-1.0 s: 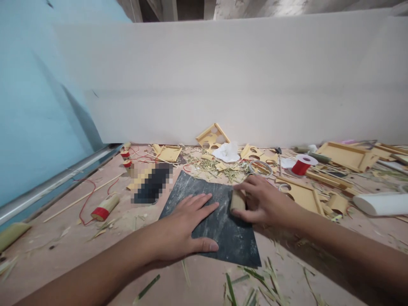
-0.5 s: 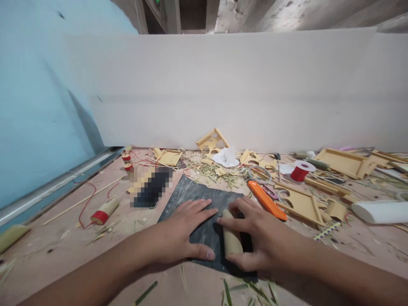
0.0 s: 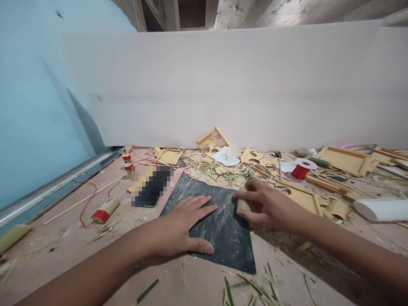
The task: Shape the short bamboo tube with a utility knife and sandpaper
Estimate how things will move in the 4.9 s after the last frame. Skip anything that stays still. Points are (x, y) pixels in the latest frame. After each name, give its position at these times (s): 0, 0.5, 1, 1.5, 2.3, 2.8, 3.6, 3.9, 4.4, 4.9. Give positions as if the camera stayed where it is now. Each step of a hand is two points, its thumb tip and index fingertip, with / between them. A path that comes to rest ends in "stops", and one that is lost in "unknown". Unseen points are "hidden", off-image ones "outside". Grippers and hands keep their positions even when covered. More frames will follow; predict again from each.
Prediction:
short bamboo tube: (244, 204) (240, 257) (243, 211) (242, 223) (239, 221) (245, 208) (240, 225) (243, 212) (240, 237) (246, 238)
right hand: (236, 228)/(230, 216) (239, 259)/(237, 241) (237, 232)/(228, 209) (241, 243)/(246, 224) (237, 224)/(240, 209) (238, 235)/(245, 219) (239, 236)/(242, 221) (240, 229)/(245, 216) (240, 251)/(241, 229) (244, 251)/(246, 229)

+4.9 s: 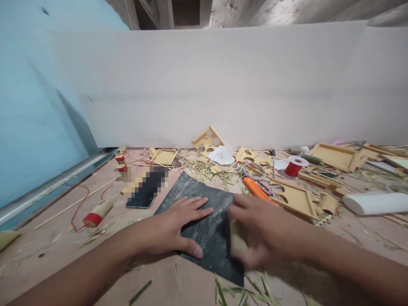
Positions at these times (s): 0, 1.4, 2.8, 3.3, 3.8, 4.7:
short bamboo tube: (238, 235) (228, 231) (231, 210) (232, 209) (227, 238) (227, 237)
left hand: (206, 259)/(213, 209) (209, 258)/(214, 208) (214, 256)/(215, 207) unknown
right hand: (236, 248)/(239, 226) (226, 233)/(228, 217) (228, 228)/(222, 207) (226, 234)/(221, 210) (228, 237)/(225, 213) (225, 238)/(221, 216)

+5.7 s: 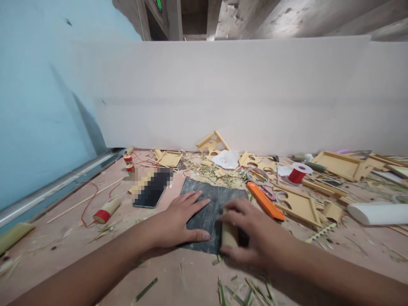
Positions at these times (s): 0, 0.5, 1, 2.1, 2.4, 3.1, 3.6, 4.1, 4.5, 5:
short bamboo tube: (229, 233) (231, 208) (223, 244) (230, 209) (230, 207) (242, 194) (240, 200) (247, 195) (256, 197) (241, 214)
dark sandpaper sheet: (215, 218) (219, 220) (220, 229) (218, 221) (219, 221) (218, 221) (210, 216) (209, 229) (210, 232) (209, 215)
left hand: (210, 239)/(209, 200) (212, 241)/(210, 201) (214, 250)/(213, 205) (184, 241)/(193, 194) (183, 229)/(190, 192) (195, 210)/(195, 192) (193, 208)/(201, 203) (204, 238)/(203, 201) (200, 231)/(215, 213) (211, 240)/(212, 200)
right hand: (228, 238)/(223, 217) (224, 230)/(220, 210) (223, 244)/(215, 219) (231, 227)/(225, 201) (231, 223)/(227, 199) (239, 197)/(240, 186) (237, 204)/(237, 195) (251, 180)/(234, 195) (263, 174)/(237, 197) (244, 226)/(230, 202)

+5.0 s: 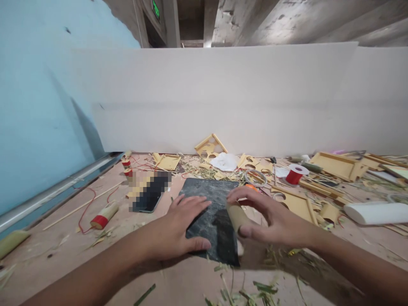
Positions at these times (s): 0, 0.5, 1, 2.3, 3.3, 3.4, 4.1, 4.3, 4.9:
short bamboo tube: (238, 218) (230, 227) (235, 214) (230, 234) (236, 214) (235, 217) (234, 216) (231, 261) (229, 258)
left hand: (210, 244)/(210, 204) (209, 262)/(212, 212) (211, 255)/(213, 212) (208, 258)/(214, 215) (208, 254)/(214, 213) (208, 254)/(214, 213) (207, 253)/(214, 213) (207, 258)/(215, 215) (209, 251)/(213, 210)
right hand: (241, 230)/(227, 206) (233, 245)/(221, 213) (231, 227)/(226, 210) (224, 241)/(222, 229) (227, 235)/(225, 221) (229, 230)/(227, 219) (238, 231)/(230, 213) (236, 260)/(224, 246) (230, 246)/(221, 240)

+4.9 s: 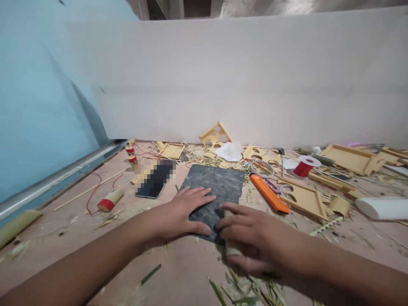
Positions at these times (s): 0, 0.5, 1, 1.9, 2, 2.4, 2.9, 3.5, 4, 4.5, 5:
short bamboo tube: (233, 243) (237, 197) (234, 216) (232, 228) (239, 197) (238, 197) (237, 198) (233, 199) (226, 227) (231, 206) (228, 205)
dark sandpaper sheet: (209, 202) (210, 199) (210, 202) (213, 207) (211, 206) (212, 208) (213, 209) (215, 210) stops
left hand: (213, 235)/(217, 198) (212, 233)/(215, 197) (210, 236)/(215, 197) (207, 244)/(216, 201) (207, 244)/(217, 201) (207, 245)/(218, 203) (210, 240)/(211, 193) (213, 243)/(212, 193) (213, 246)/(214, 194) (213, 245)/(209, 190) (214, 246)/(207, 186)
right hand: (234, 232)/(225, 226) (231, 217)/(227, 209) (232, 233)/(227, 222) (232, 231)/(225, 220) (232, 220)/(226, 212) (234, 214)/(227, 203) (233, 213)/(226, 191) (227, 225)/(217, 199) (229, 235)/(216, 209) (229, 215)/(222, 196) (226, 223)/(219, 204)

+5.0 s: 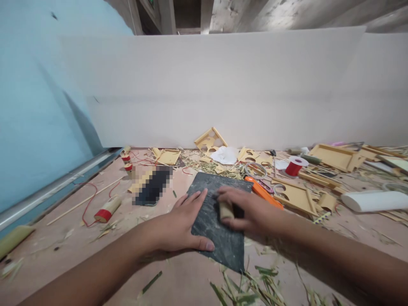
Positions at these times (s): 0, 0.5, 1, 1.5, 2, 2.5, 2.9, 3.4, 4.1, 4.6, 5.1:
short bamboo tube: (226, 209) (222, 229) (238, 184) (250, 186) (252, 198) (248, 194) (240, 198) (239, 200) (241, 196) (237, 204) (237, 198)
left hand: (214, 251)/(205, 192) (214, 251)/(206, 193) (214, 251)/(205, 193) (211, 241)/(204, 191) unknown
right hand: (225, 227)/(217, 209) (222, 228)/(215, 215) (238, 181)/(231, 178) (254, 167)/(238, 184) (254, 174)/(240, 194) (249, 175)/(232, 189) (243, 178)/(226, 189) (240, 181)/(224, 190) (243, 179)/(225, 187) (235, 206)/(229, 188) (230, 215)/(224, 199)

